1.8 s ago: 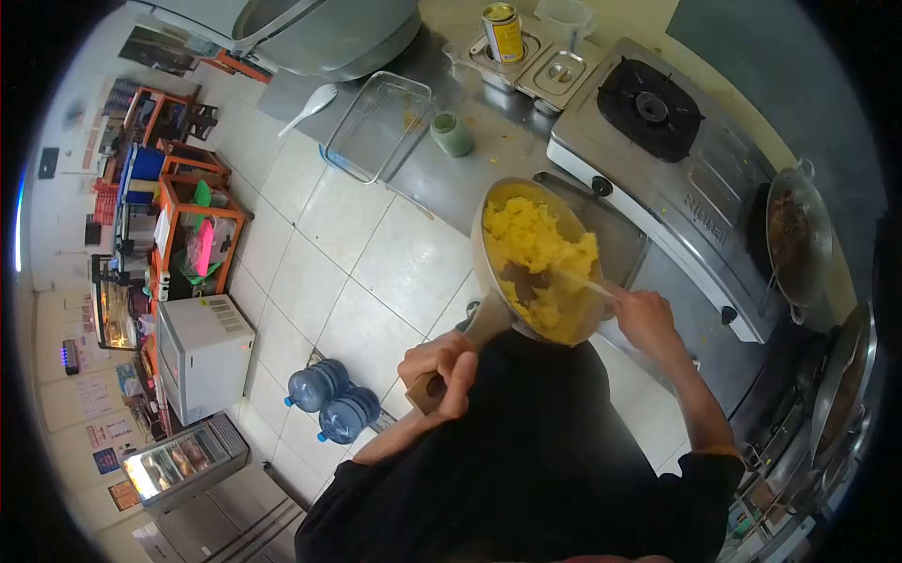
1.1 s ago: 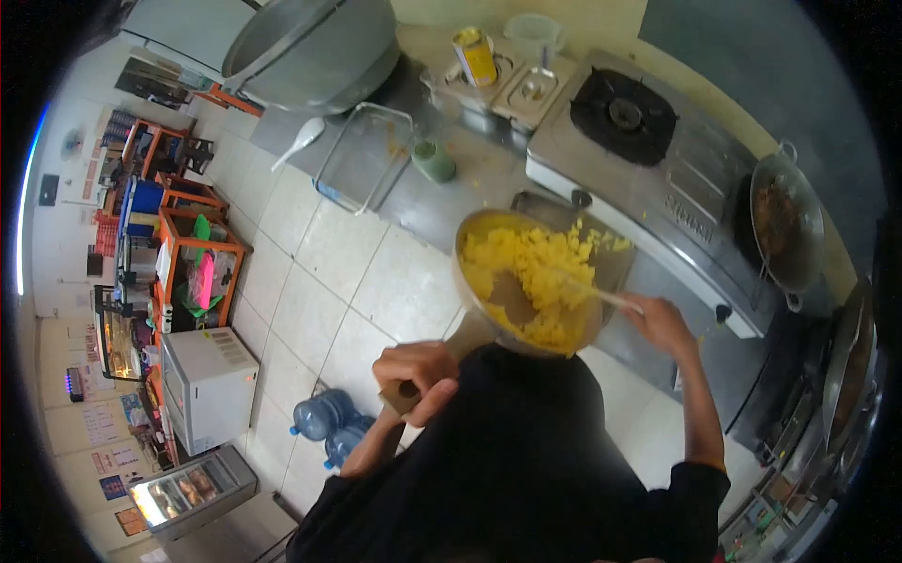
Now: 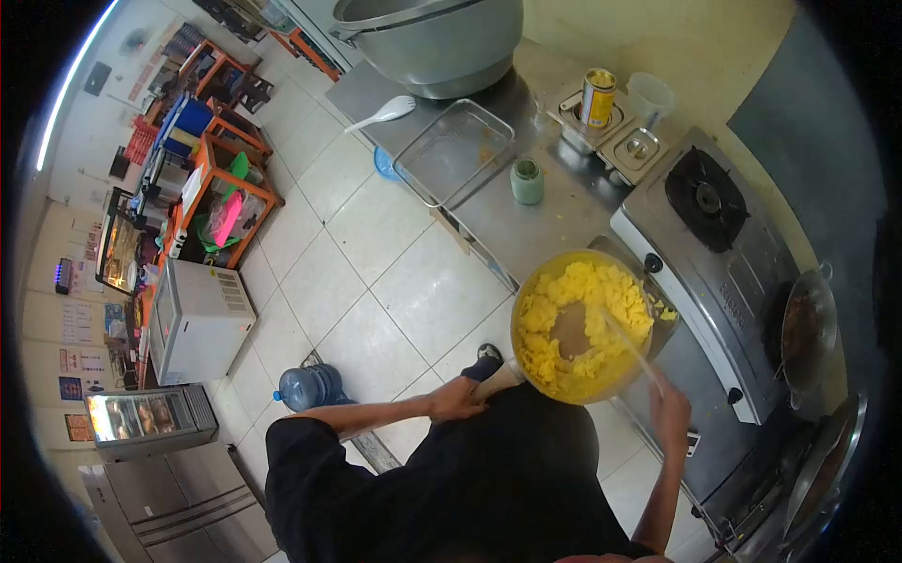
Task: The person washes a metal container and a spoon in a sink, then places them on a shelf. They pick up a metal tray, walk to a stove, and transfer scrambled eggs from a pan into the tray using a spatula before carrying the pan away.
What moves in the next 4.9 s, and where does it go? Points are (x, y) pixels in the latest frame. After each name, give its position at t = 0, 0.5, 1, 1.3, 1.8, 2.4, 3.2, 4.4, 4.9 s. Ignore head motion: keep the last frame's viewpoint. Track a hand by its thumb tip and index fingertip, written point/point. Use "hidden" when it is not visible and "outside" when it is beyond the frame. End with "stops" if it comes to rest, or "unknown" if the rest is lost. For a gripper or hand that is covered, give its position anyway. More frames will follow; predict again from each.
beige frying pan with wooden handle: (579, 328) (420, 270) (408, 159) (417, 150) (430, 148) (352, 137) (340, 80) (320, 138) (387, 247)
cream spatula: (629, 345) (482, 267) (442, 108) (441, 122) (470, 108) (352, 137) (343, 91) (334, 155) (399, 274)
rectangular wire mesh rack: (454, 153) (454, 153) (454, 153) (454, 153) (454, 153) (454, 153) (432, 136) (566, 381) (592, 352)
yellow scrambled eggs: (584, 312) (423, 252) (410, 147) (420, 138) (431, 137) (356, 126) (346, 73) (326, 129) (396, 234)
left hand: (485, 407)/(479, 399) (361, 385)/(355, 386) (358, 248)/(354, 253) (366, 222)/(364, 230) (389, 215)/(385, 227) (330, 205)/(327, 218) (304, 124)/(298, 129) (303, 221)/(297, 214) (350, 359)/(345, 346)
right hand: (657, 383)/(659, 365) (536, 306)/(533, 289) (477, 106)/(487, 104) (470, 107)/(475, 103) (508, 92)/(515, 85) (374, 147)/(378, 134) (382, 105)/(395, 98) (527, 398)/(533, 389) (530, 356)/(550, 360)

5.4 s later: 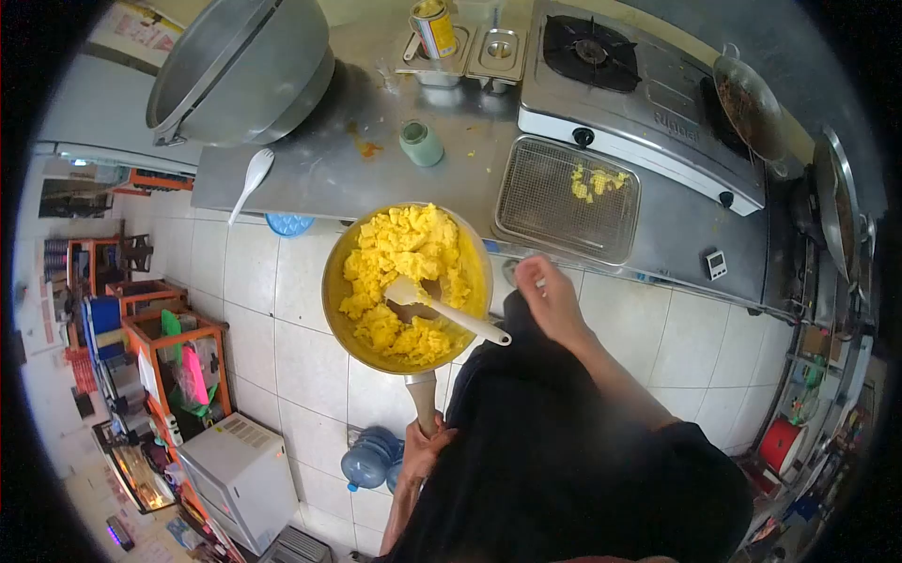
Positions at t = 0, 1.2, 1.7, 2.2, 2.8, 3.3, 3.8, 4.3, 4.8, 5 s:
beige frying pan with wooden handle: (407, 291) (560, 203) (567, 193) (586, 195) (602, 187) (584, 191) (608, 167) (644, 156) (662, 154) (677, 146)
cream spatula: (444, 310) (597, 230) (564, 242) (542, 197) (584, 185) (602, 241) (590, 220) (604, 209) (599, 158) (580, 165)
yellow scrambled eggs: (406, 270) (540, 202) (550, 196) (562, 204) (575, 192) (567, 189) (573, 178) (597, 173) (616, 167) (625, 164)
left hand: (456, 425)/(440, 423) (521, 292)/(519, 315) (560, 302)/(538, 328) (595, 284)/(566, 321) (638, 278)/(604, 306) (584, 296)/(550, 319) (629, 221)/(598, 244) (634, 155)/(625, 187) (654, 154)/(627, 192) (706, 162)/(646, 197)
right hand: (521, 273)/(525, 265) (645, 227)/(635, 223) (619, 242)/(606, 237) (573, 193)/(573, 189) (633, 170)/(627, 172) (643, 230)/(645, 228) (619, 210)/(624, 208) (626, 204)/(624, 206) (649, 161)/(636, 151) (603, 160)/(591, 154)

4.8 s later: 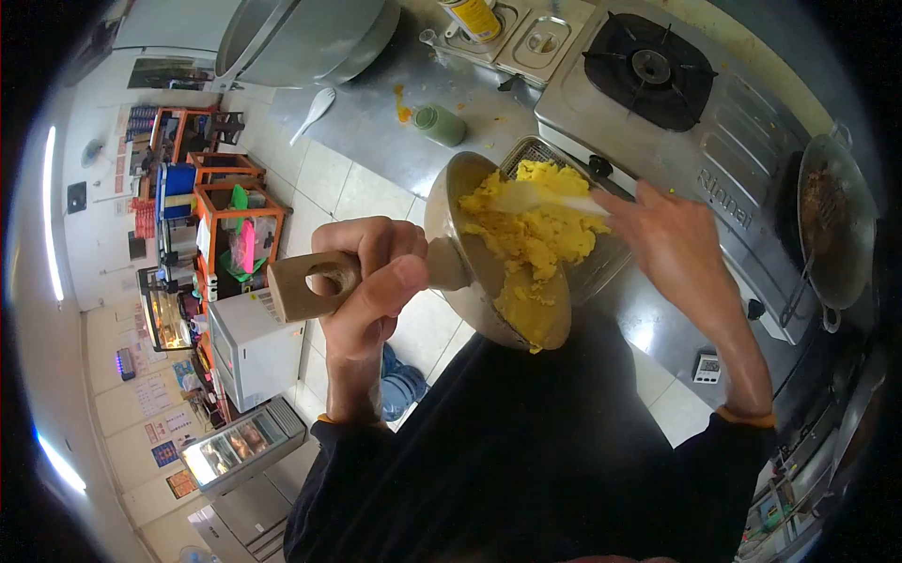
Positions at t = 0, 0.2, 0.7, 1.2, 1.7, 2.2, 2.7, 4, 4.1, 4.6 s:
beige frying pan with wooden handle: (493, 253) (503, 254) (510, 246) (531, 246) (532, 226) (539, 231) (516, 228) (526, 190) (533, 190) (554, 216)
cream spatula: (552, 200) (529, 200) (547, 228) (541, 176) (557, 193) (566, 208) (618, 236) (566, 281) (545, 276) (563, 175)
yellow scrambled eggs: (536, 225) (524, 226) (530, 220) (547, 232) (557, 230) (565, 230) stops
left hand: (408, 266)/(365, 294) (400, 322)/(375, 310) (373, 223)/(370, 273) (377, 323)/(363, 300) (408, 315)/(377, 293) (456, 323)/(411, 292) (371, 276)/(359, 272) (256, 138)/(268, 145) (252, 135)/(266, 145) (322, 176)/(323, 178)
right hand: (626, 226)/(616, 207) (566, 203)/(553, 190) (570, 244)/(571, 243) (610, 197)/(591, 175) (588, 214)/(588, 214) (610, 214)/(603, 203) (659, 262)/(638, 234) (652, 292)/(634, 273) (615, 304)/(599, 279) (622, 233)/(611, 193)

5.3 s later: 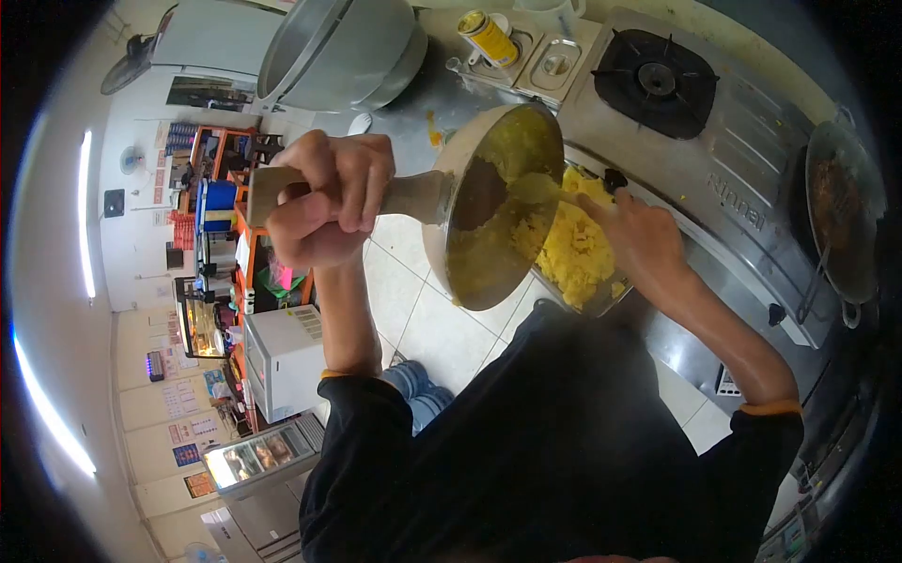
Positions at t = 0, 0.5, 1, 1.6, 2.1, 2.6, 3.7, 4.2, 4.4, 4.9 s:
beige frying pan with wooden handle: (492, 205) (520, 191) (477, 183) (438, 175) (395, 143) (390, 160) (417, 180) (421, 186) (448, 186) (464, 198)
cream spatula: (564, 196) (567, 229) (641, 236) (586, 259) (592, 267) (621, 270) (565, 267) (596, 272) (576, 226) (555, 234)
left hand: (316, 199)/(314, 204) (326, 189)/(327, 187) (264, 180)/(270, 180) (264, 142)/(271, 143) (280, 112)/(292, 109) (261, 114)/(280, 102) (270, 116)/(280, 113) (262, 112)/(273, 109) (266, 97)/(277, 92) (287, 84)/(293, 81)
right hand: (622, 230)/(596, 200) (614, 251)/(589, 233) (665, 275)/(666, 247) (620, 303)/(610, 268) (617, 318)/(620, 294) (647, 325)/(643, 286) (602, 313)/(595, 282) (624, 323)/(626, 297) (611, 319)/(620, 283) (606, 292)/(590, 245)

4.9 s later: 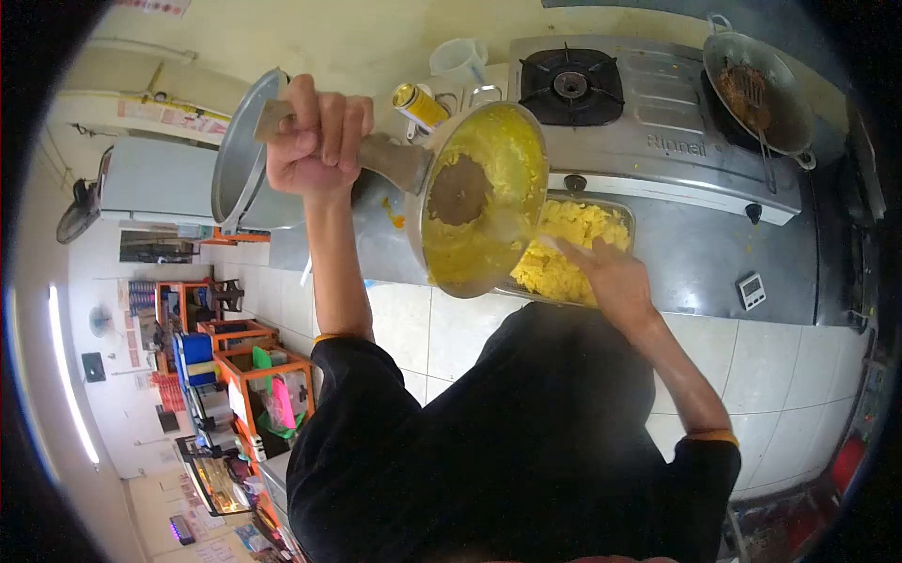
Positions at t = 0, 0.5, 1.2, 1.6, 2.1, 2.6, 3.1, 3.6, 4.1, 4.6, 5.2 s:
beige frying pan with wooden handle: (475, 196) (479, 192) (496, 173) (502, 167) (512, 152) (557, 137) (525, 155) (512, 156) (511, 167) (469, 193) (403, 169)
cream spatula: (541, 239) (530, 245) (545, 237) (471, 186) (520, 217) (521, 201) (573, 225) (551, 241) (533, 222) (551, 225) (541, 225)
left hand: (303, 130)/(303, 132) (322, 157)/(317, 153) (280, 70)/(290, 89) (254, 78)/(273, 85) (328, 102)/(335, 110) (434, 99)/(425, 99) (426, 88)/(410, 106) (382, 84)/(377, 105) (401, 71)/(397, 100) (355, 105)/(357, 119) (331, 165)/(334, 159)
right hand: (605, 266)/(574, 232) (586, 271)/(560, 244) (611, 261)/(587, 235) (559, 210)/(526, 183) (596, 221)/(560, 207) (566, 211)/(545, 193) (626, 239)/(602, 220) (607, 252)/(575, 232) (574, 249)/(555, 223) (593, 240)/(578, 226) (592, 167)/(582, 153)

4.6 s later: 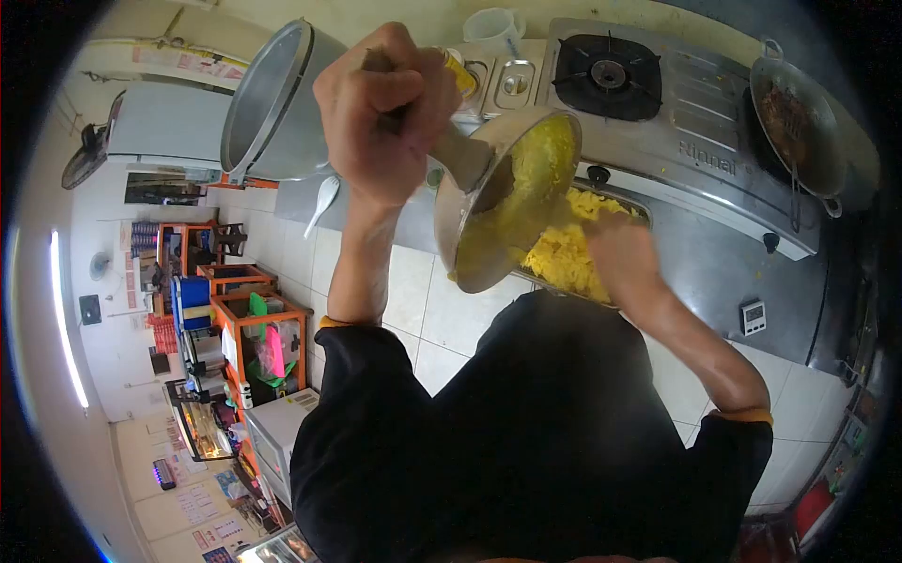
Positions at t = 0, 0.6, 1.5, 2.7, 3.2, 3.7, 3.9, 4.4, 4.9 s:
beige frying pan with wooden handle: (505, 196) (440, 167) (381, 139) (339, 166) (354, 184) (371, 181) (381, 190) (396, 200) (404, 168)
cream spatula: (571, 218) (561, 218) (544, 217) (543, 245) (548, 283) (556, 301) (587, 303) (636, 298) (632, 286)
left hand: (389, 80)/(389, 94) (355, 149)/(358, 140) (264, 148)/(278, 129) (180, 140)/(197, 129) (183, 156)/(201, 143) (193, 148)/(211, 140) (200, 141)/(219, 132) (199, 157)/(217, 148) (197, 158)/(212, 148)
right hand: (611, 241)/(598, 224) (627, 173)/(619, 156) (599, 275)/(577, 229) (563, 286)/(563, 262) (576, 325)/(570, 289) (580, 338)/(579, 317) (623, 342)/(621, 323) (655, 335)/(657, 314) (657, 325)/(656, 303)

